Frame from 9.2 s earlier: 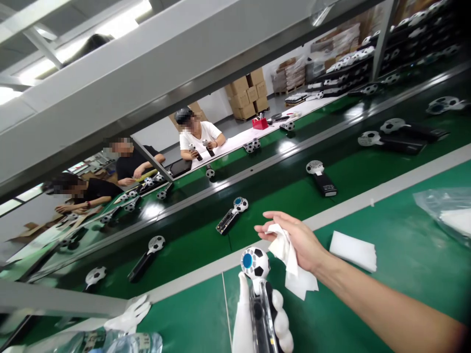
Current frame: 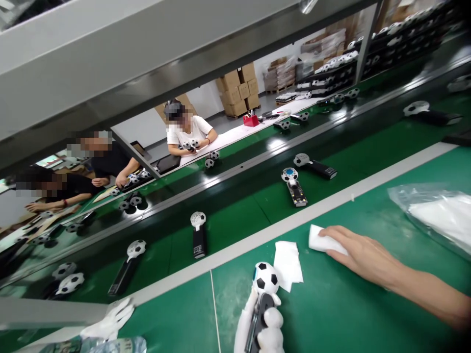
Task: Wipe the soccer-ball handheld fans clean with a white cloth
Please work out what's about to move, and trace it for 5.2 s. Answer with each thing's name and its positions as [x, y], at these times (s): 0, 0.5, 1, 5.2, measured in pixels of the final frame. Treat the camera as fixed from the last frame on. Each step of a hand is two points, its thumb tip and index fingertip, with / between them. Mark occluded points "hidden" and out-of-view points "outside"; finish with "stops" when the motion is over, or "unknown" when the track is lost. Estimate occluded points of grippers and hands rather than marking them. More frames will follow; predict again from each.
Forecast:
soccer-ball handheld fan: [262, 306] [260, 302] [261, 303] [250, 204]
soccer-ball handheld fan: [128, 267] [128, 267] [128, 267] [272, 288]
white foam pad: [326, 241] [277, 252] [271, 266] [337, 240]
left hand: [263, 293]/[271, 323] [262, 293]/[269, 327] [261, 295]/[274, 325] [281, 299]/[285, 292]
right hand: [330, 249]/[318, 238] [286, 265]/[269, 262] [283, 274]/[265, 266] [247, 236]/[237, 242]

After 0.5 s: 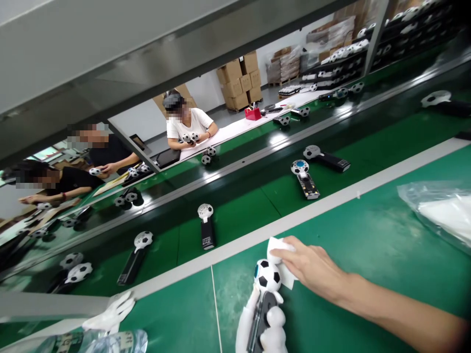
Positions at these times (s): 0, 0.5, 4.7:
soccer-ball handheld fan: [263, 304] [265, 305] [254, 201]
soccer-ball handheld fan: [135, 257] [135, 257] [277, 291]
white foam pad: [280, 251] [274, 265] [344, 240]
left hand: [263, 290]/[270, 325] [263, 292]/[276, 323] [285, 301]/[289, 293]
right hand: [288, 263]/[271, 259] [285, 273]/[266, 264] [249, 235]/[238, 240]

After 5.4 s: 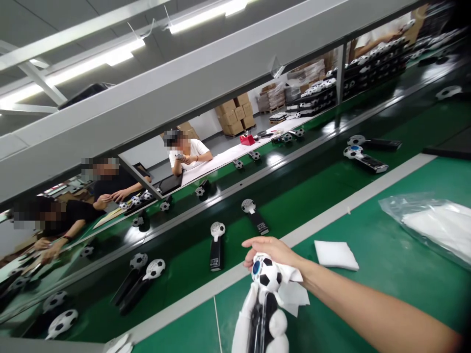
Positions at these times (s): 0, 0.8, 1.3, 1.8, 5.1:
soccer-ball handheld fan: [263, 301] [227, 240] [236, 259] [261, 312] [258, 210]
soccer-ball handheld fan: [142, 285] [142, 285] [142, 285] [142, 285] [258, 309]
white wiping cloth: [288, 276] hidden hidden [289, 289] [286, 287]
left hand: [255, 284]/[271, 297] [234, 237]/[231, 235] unknown

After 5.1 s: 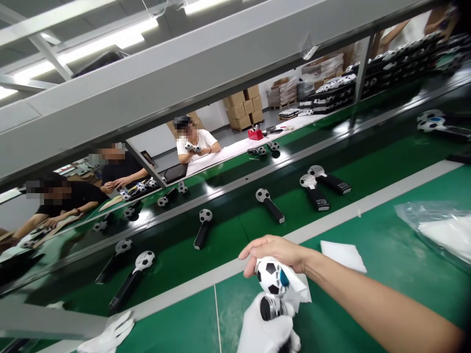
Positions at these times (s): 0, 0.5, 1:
white wiping cloth: [294, 282] [287, 315] [287, 277]
right hand: [251, 252]/[243, 259] [253, 263]/[237, 257] [260, 239]/[251, 236]

